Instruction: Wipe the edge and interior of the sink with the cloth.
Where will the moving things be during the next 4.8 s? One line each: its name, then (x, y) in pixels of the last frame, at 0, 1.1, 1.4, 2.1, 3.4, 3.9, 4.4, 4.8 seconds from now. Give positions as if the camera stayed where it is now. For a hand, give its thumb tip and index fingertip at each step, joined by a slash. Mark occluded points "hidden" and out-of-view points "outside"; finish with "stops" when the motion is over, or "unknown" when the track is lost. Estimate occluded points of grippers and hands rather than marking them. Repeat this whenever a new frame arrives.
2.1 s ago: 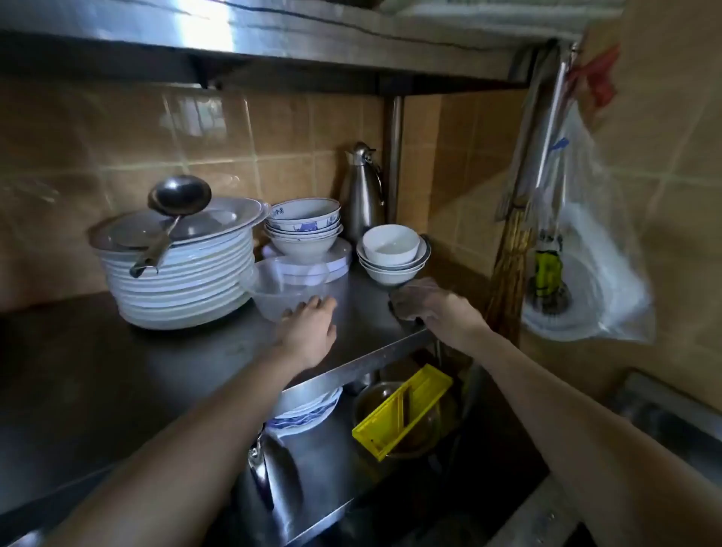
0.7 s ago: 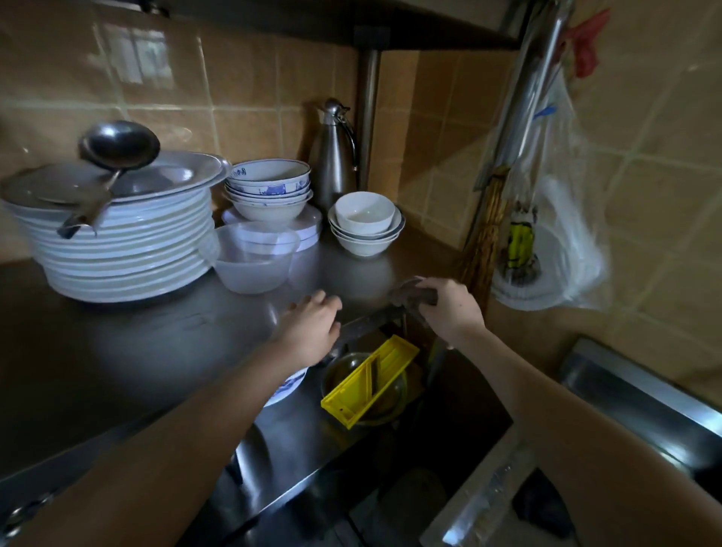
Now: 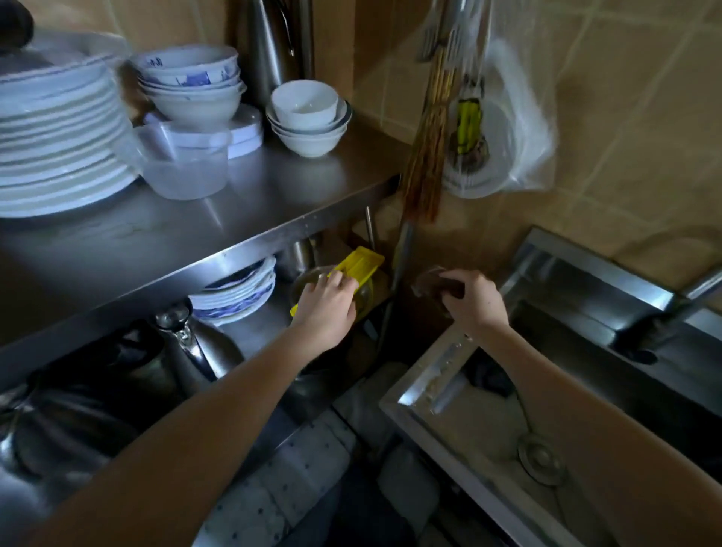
brown cleaning cloth: (432, 284) (417, 388) (425, 370) (420, 373) (465, 322) (457, 334) (474, 313) (483, 301)
left hand: (350, 301)/(353, 286) (376, 397)/(375, 384) (377, 395)/(374, 381) (393, 410)/(379, 398) (404, 384)/(397, 370) (417, 373)/(408, 357) (441, 349)/(433, 338) (454, 335)/(447, 324)
right hand: (447, 293)/(437, 275) (416, 414)/(411, 402) (425, 393)/(426, 391) (423, 406)/(415, 395) (468, 338)/(459, 328) (457, 353)/(449, 346) (475, 332)/(468, 323) (485, 320)/(479, 313)

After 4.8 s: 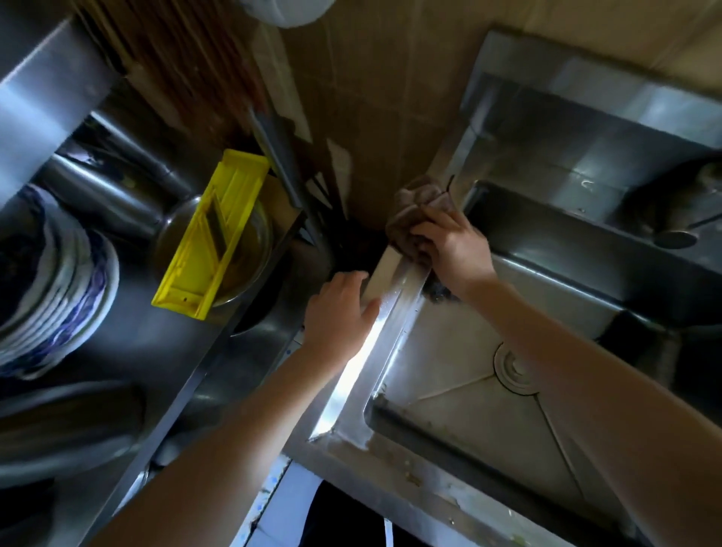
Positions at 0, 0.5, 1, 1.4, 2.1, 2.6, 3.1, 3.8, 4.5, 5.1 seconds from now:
brown cleaning cloth: (416, 214) (425, 199) (455, 154) (499, 155) (518, 164) (583, 187) (555, 176) (519, 166) (510, 160) (597, 191)
left hand: (376, 296)/(365, 274) (389, 258)/(380, 237) (405, 234)/(397, 208) (423, 228)/(426, 192) (433, 217)/(435, 190) (437, 226)/(434, 191) (438, 225)/(433, 192) (434, 226)/(434, 191) (428, 231)/(435, 188) (428, 231)/(436, 187)
right hand: (423, 246)/(414, 236) (431, 235)/(422, 221) (459, 181)/(451, 154) (515, 176)/(508, 157) (531, 191)/(518, 166) (591, 217)/(588, 195) (560, 204)/(554, 183) (523, 192)/(518, 169) (509, 185)/(498, 161) (589, 230)/(599, 193)

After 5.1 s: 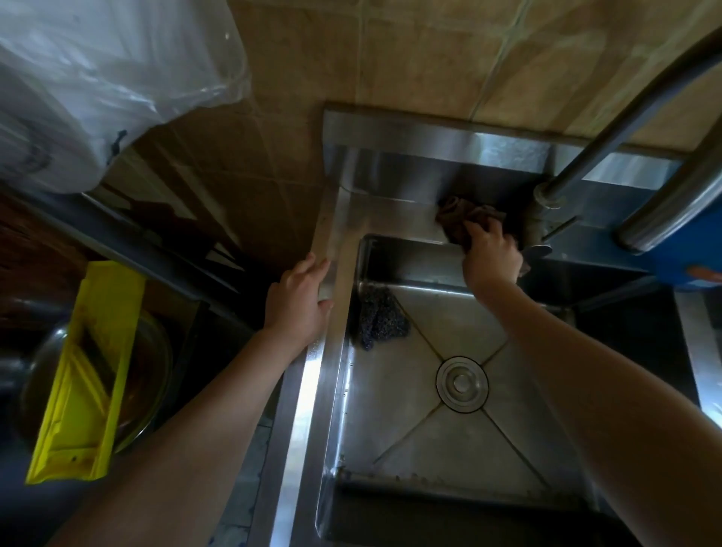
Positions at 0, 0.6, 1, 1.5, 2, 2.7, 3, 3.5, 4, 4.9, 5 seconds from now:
brown cleaning cloth: (467, 220) (366, 215) (342, 256) (323, 359) (313, 424) (353, 474) outside outside outside outside outside
left hand: (331, 300)/(326, 255) (316, 301)/(312, 269) (279, 342)/(274, 311) (275, 428)/(269, 394) (256, 505)/(251, 459) (247, 540)/(250, 491) (263, 535)/(269, 488) outside/(282, 519) outside/(279, 523) outside/(288, 522) outside/(279, 528)
right hand: (472, 255)/(469, 221) (370, 241)/(356, 223) (353, 286)/(333, 268) (351, 388)/(314, 376) (341, 456)/(305, 450) (374, 493)/(349, 465) outside/(378, 524) outside outside outside outside

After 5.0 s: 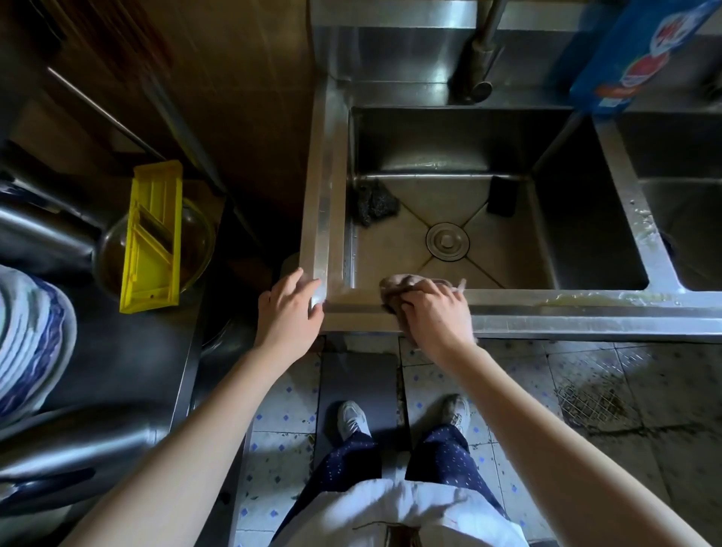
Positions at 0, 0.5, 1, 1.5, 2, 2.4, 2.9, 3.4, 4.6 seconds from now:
brown cleaning cloth: (405, 293) (411, 294) (449, 293) (459, 295) (590, 295) (566, 295) (631, 296) (655, 294) (654, 292)
left hand: (316, 304)/(317, 280) (316, 313)/(313, 282) (350, 309)/(346, 279) (401, 314)/(391, 285) (474, 313)/(462, 283) (503, 313)/(484, 281) (551, 313)/(524, 282) (555, 313)/(527, 292) (606, 320)/(570, 284)
right hand: (406, 305)/(404, 297) (420, 298)/(410, 291) (453, 306)/(444, 294) (462, 312)/(453, 300) (595, 309)/(581, 300) (576, 315)/(562, 305) (636, 313)/(622, 307) (675, 313)/(654, 307) (683, 315)/(661, 303)

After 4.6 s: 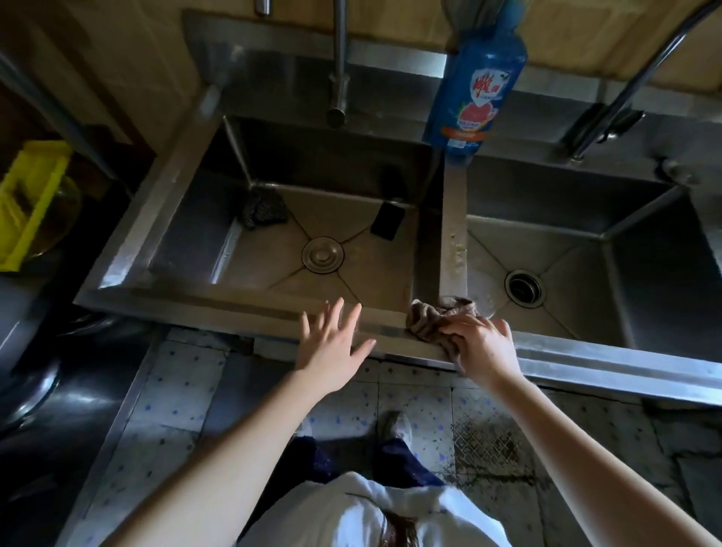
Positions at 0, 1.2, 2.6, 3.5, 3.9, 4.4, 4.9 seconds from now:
brown cleaning cloth: (435, 319) (440, 293) (443, 188) (442, 192) (446, 252) (441, 294) (414, 309)
left hand: (373, 337)/(357, 299) (391, 330)/(370, 300) (457, 291)/(433, 284) (449, 290)/(433, 285) (415, 308)/(400, 300) (363, 318)/(349, 303) (303, 318)/(292, 301)
right hand: (454, 344)/(440, 331) (465, 317)/(447, 310) (455, 192)/(442, 190) (458, 193)/(439, 187) (469, 262)/(446, 250) (463, 313)/(442, 298) (420, 323)/(401, 300)

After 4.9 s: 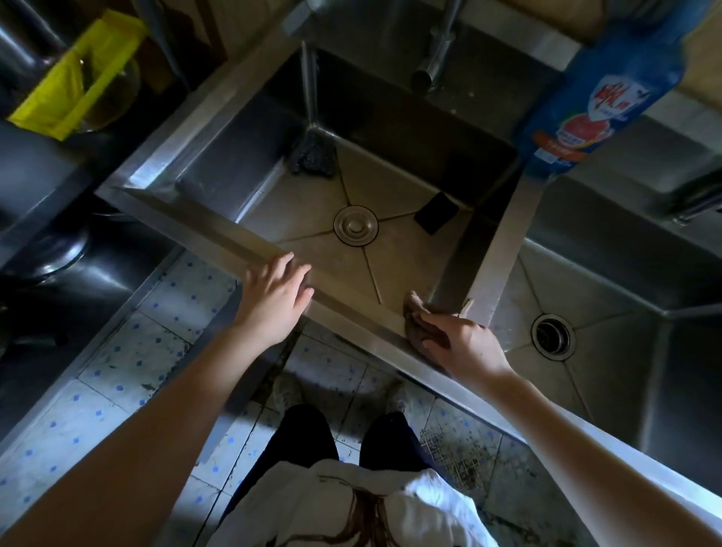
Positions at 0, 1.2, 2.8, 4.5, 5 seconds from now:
brown cleaning cloth: (424, 324) (372, 299) (431, 308) (441, 290) (463, 237)
left hand: (307, 290)/(302, 267) (317, 286)/(310, 261) (380, 301)/(366, 290) (394, 308)/(383, 289) (373, 310)/(362, 295)
right hand: (425, 341)/(415, 309) (383, 306)/(369, 284) (450, 303)/(436, 304) (453, 296)/(448, 291) (475, 241)/(475, 234)

